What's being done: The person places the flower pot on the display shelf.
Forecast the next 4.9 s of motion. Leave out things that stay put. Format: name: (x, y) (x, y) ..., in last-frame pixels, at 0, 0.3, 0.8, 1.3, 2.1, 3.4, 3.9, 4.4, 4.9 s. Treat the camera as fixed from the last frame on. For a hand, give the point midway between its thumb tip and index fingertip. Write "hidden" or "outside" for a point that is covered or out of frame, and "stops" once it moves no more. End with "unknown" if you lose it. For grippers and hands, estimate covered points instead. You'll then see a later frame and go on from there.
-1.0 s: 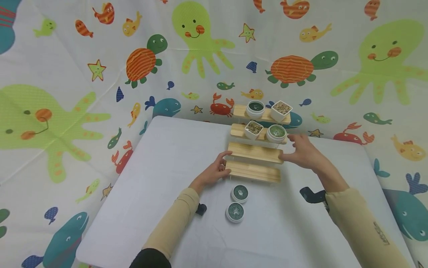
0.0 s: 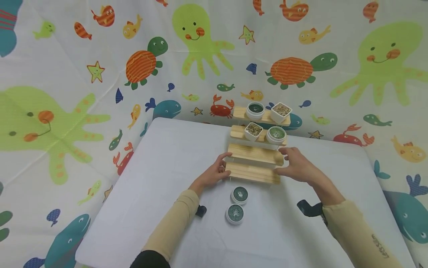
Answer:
right hand: (273, 161) (271, 163) (264, 169) (257, 175) (251, 181) (243, 192) (241, 194) stops

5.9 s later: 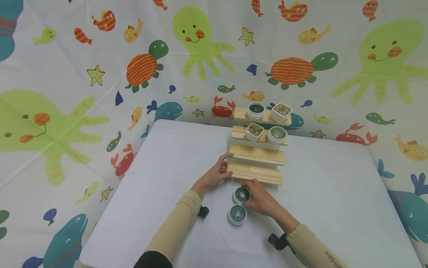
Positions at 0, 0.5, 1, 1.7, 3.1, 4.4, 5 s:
round white pot with green succulent: (241, 196) (242, 196) (242, 196) (244, 193) (248, 179) (252, 161) (252, 156)
right hand: (239, 197) (239, 197) (239, 197) (242, 195) (246, 180) (250, 161) (250, 156)

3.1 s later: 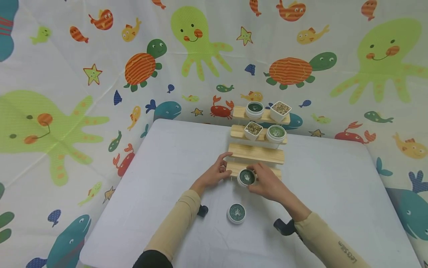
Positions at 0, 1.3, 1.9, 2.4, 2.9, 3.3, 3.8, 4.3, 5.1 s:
round white pot with green succulent: (247, 178) (251, 160) (251, 155) (250, 153) stops
right hand: (245, 179) (249, 160) (249, 155) (247, 154) (248, 153) (248, 154) (246, 154) (247, 153) (251, 157)

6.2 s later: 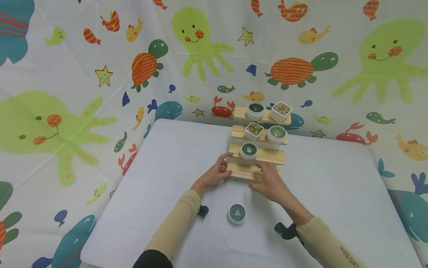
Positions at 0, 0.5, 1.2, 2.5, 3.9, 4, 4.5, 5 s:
round white pot with green succulent: (236, 214) (236, 214) (236, 214) (236, 214) (236, 213) (236, 213) (236, 213) (243, 201)
right hand: (250, 175) (246, 183) (238, 199) (234, 214) (232, 215) (232, 215) (233, 214) (240, 202)

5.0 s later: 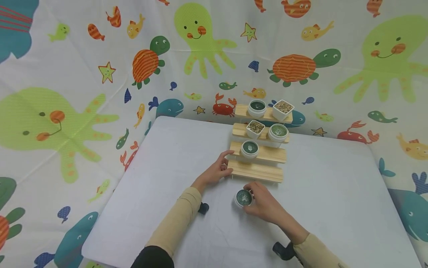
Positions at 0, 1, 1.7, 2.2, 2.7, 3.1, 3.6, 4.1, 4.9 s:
round white pot with green succulent: (243, 199) (252, 183) (262, 173) (268, 166) (272, 161) (275, 158) (277, 154) stops
right hand: (241, 200) (249, 185) (259, 173) (266, 166) (270, 161) (273, 159) (276, 155) stops

